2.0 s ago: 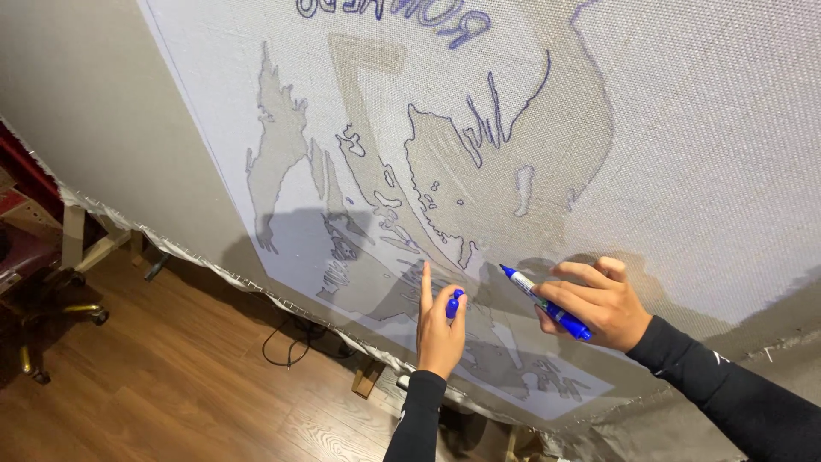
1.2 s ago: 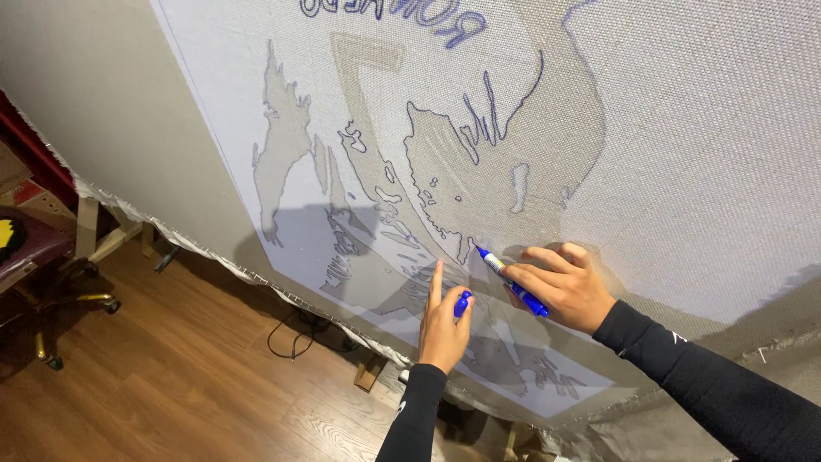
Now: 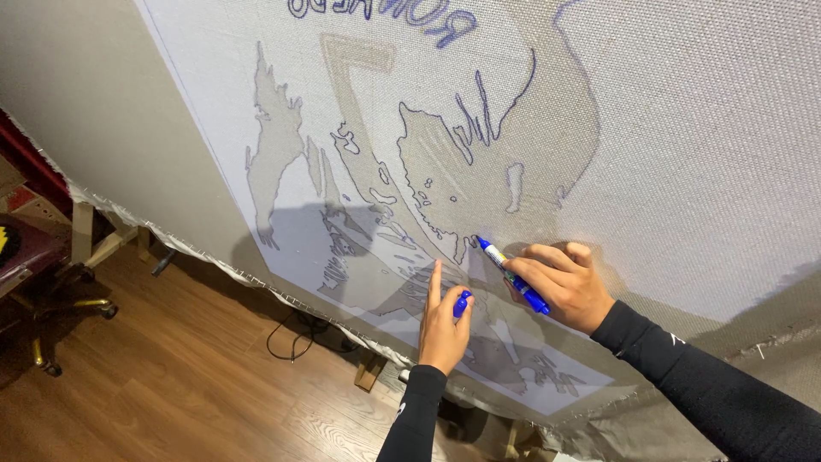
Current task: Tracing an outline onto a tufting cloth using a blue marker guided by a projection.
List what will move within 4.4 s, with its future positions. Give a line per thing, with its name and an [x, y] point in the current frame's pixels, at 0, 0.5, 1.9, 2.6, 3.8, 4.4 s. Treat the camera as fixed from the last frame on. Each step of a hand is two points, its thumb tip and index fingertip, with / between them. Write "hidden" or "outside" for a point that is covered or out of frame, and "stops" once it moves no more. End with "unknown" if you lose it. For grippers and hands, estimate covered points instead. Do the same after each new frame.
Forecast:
uncapped blue marker: [513, 277] [516, 281] [513, 289] [543, 302] [581, 307] [532, 289]
capped blue marker with spare cap: [462, 304] [461, 306] [461, 307] [441, 315] [486, 388] [465, 334]
left hand: [469, 301]/[467, 294] [471, 301]/[469, 293] [471, 303]/[469, 295] [450, 309]/[448, 303] [495, 385]/[491, 380] [473, 329]/[471, 324]
right hand: [513, 282]/[507, 261] [515, 288]/[511, 268] [513, 297]/[506, 274] [541, 307]/[540, 290] [578, 312]/[570, 292] [531, 296]/[523, 276]

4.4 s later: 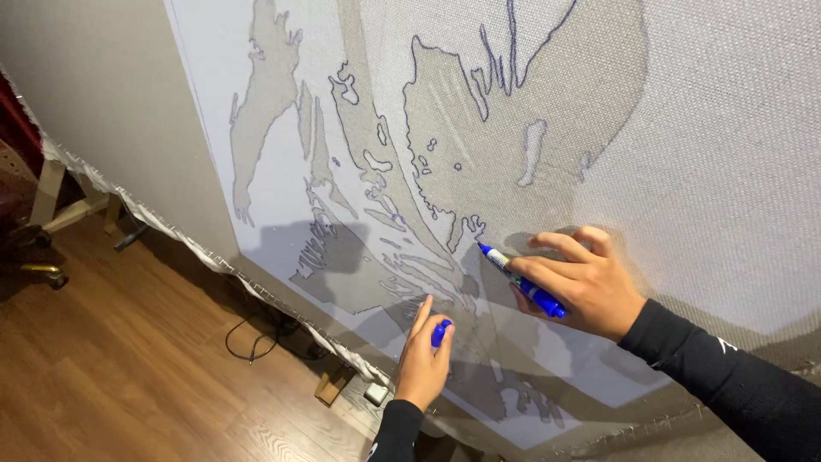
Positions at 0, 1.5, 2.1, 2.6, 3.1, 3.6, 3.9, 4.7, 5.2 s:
uncapped blue marker: [522, 281] [526, 303] [528, 322] [529, 326] [532, 348] [647, 286] [653, 260] [617, 286] [601, 297]
capped blue marker with spare cap: [440, 334] [447, 328] [449, 333] [454, 349] [459, 353] [461, 345] [469, 327] [461, 328] [462, 329]
left hand: [449, 329]/[448, 324] [458, 324]/[455, 317] [460, 328]/[459, 321] [463, 344]/[461, 340] [469, 349]/[466, 346] [473, 342]/[469, 334] [482, 322]/[480, 316] [474, 321]/[471, 316] [475, 324]/[472, 317]
right hand: [520, 289]/[513, 265] [523, 316]/[514, 282] [533, 334]/[515, 302] [536, 344]/[514, 308] [543, 361]/[521, 331] [633, 289]/[638, 258] [631, 265]/[645, 233] [591, 297]/[598, 258] [586, 311]/[583, 273]

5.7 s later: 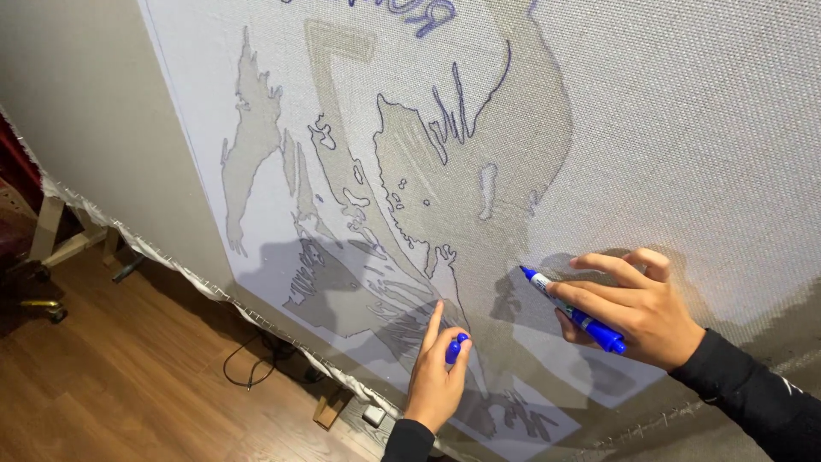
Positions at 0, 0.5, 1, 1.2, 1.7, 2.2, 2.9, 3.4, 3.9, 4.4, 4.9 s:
uncapped blue marker: [572, 311] [571, 307] [566, 299] [567, 298] [568, 298] [572, 308] [569, 306] [559, 313] [563, 322] [567, 330] [564, 332]
right hand: [562, 317]/[553, 287] [564, 313]/[550, 282] [555, 307]/[546, 275] [558, 309]/[548, 277] [558, 305]/[551, 276] [556, 324]/[555, 285] [558, 316]/[548, 282] [551, 320]/[534, 286] [554, 330]/[538, 297] [557, 344]/[544, 305] [555, 348]/[541, 308]

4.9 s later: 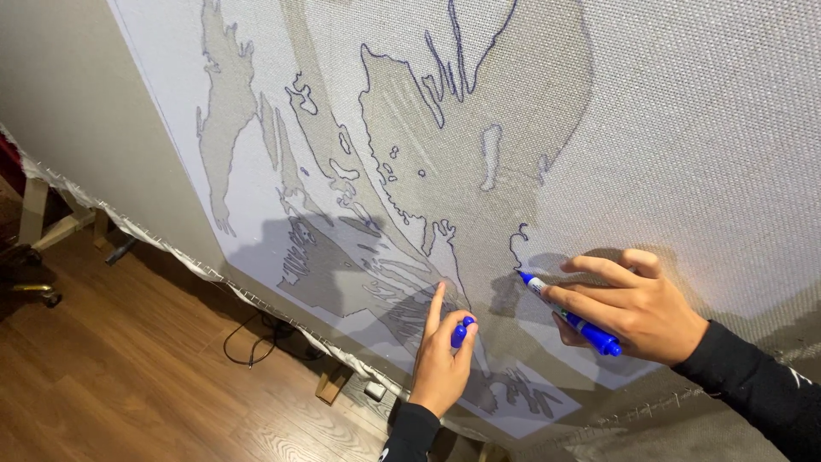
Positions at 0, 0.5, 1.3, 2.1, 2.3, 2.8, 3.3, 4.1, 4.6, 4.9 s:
uncapped blue marker: [568, 313] [564, 317] [584, 329] [574, 323] [574, 326] [572, 329] [567, 328] [589, 351] [607, 345] [598, 333]
capped blue marker with spare cap: [460, 332] [461, 333] [462, 331] [462, 332] [462, 333] [464, 333] [463, 336] [485, 367] [501, 412] [470, 383]
left hand: [473, 326]/[472, 321] [475, 328]/[472, 322] [475, 324]/[474, 318] [476, 325]/[474, 320] [474, 326]/[475, 321] [476, 328]/[474, 321] [477, 329]/[476, 324] [497, 364]/[494, 357] [512, 409]/[509, 399] [481, 378]/[476, 368]
right hand: [558, 329]/[544, 288] [557, 335]/[539, 291] [570, 342]/[564, 305] [562, 332]/[553, 295] [560, 340]/[553, 300] [562, 341]/[551, 302] [565, 343]/[546, 304] [577, 366]/[566, 329] [594, 346]/[589, 325] [585, 337]/[582, 313]

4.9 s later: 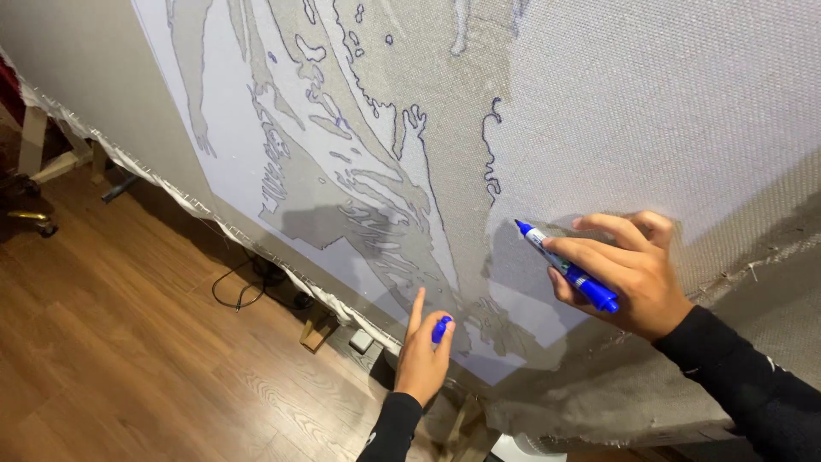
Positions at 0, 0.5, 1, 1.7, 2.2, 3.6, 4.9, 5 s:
uncapped blue marker: [566, 266] [538, 264] [530, 257] [527, 272] [525, 279] [534, 289] [533, 299] [531, 299]
capped blue marker with spare cap: [440, 331] [412, 279] [415, 279] [418, 280] [421, 281] [424, 282] [429, 288] [429, 288]
left hand: [451, 326]/[448, 318] [425, 270]/[427, 269] [428, 272]/[429, 271] [432, 273]/[433, 273] [435, 275]/[436, 275] [437, 276]/[439, 275] [442, 283]/[444, 280] [442, 284]/[443, 281]
right hand: [553, 271]/[551, 245] [526, 272]/[521, 243] [518, 262]/[516, 236] [517, 280]/[511, 251] [516, 288]/[509, 259] [521, 300]/[518, 267] [529, 308]/[517, 278] [527, 311]/[515, 279]

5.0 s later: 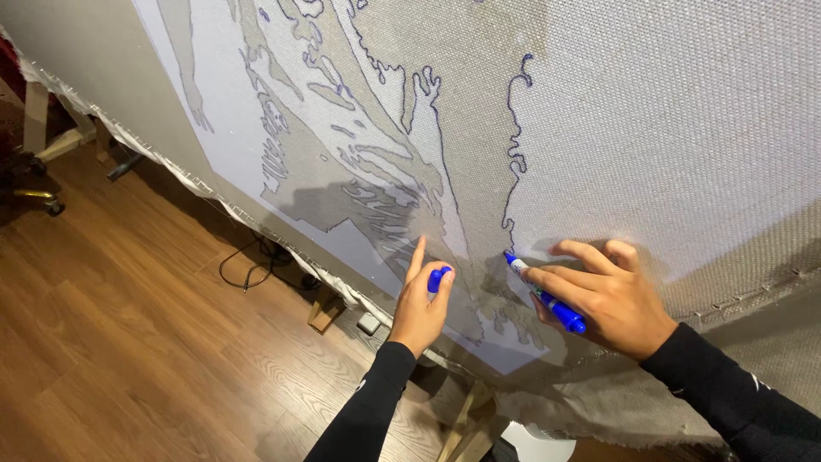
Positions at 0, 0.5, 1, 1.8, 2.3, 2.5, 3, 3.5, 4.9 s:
uncapped blue marker: [544, 293] [547, 302] [545, 310] [549, 325] [598, 449] [620, 452] outside [771, 461] [646, 146]
capped blue marker with spare cap: [436, 280] [437, 279] [438, 281] [441, 282] [409, 338] [383, 348] [196, 405] [73, 326] [271, 221]
left hand: [450, 276]/[450, 272] [451, 275]/[453, 274] [451, 275]/[453, 273] [455, 277]/[456, 274] [424, 329]/[427, 322] [398, 337]/[405, 330] [207, 368]/[219, 353] [65, 265]/[106, 247] [273, 164]/[294, 157]
right hand: [539, 305]/[527, 271] [541, 317]/[530, 277] [546, 322]/[525, 284] [556, 326]/[530, 301] [590, 452]/[580, 429] [611, 458]/[608, 433] outside/[565, 450] [720, 448]/[752, 399] [620, 169]/[630, 108]

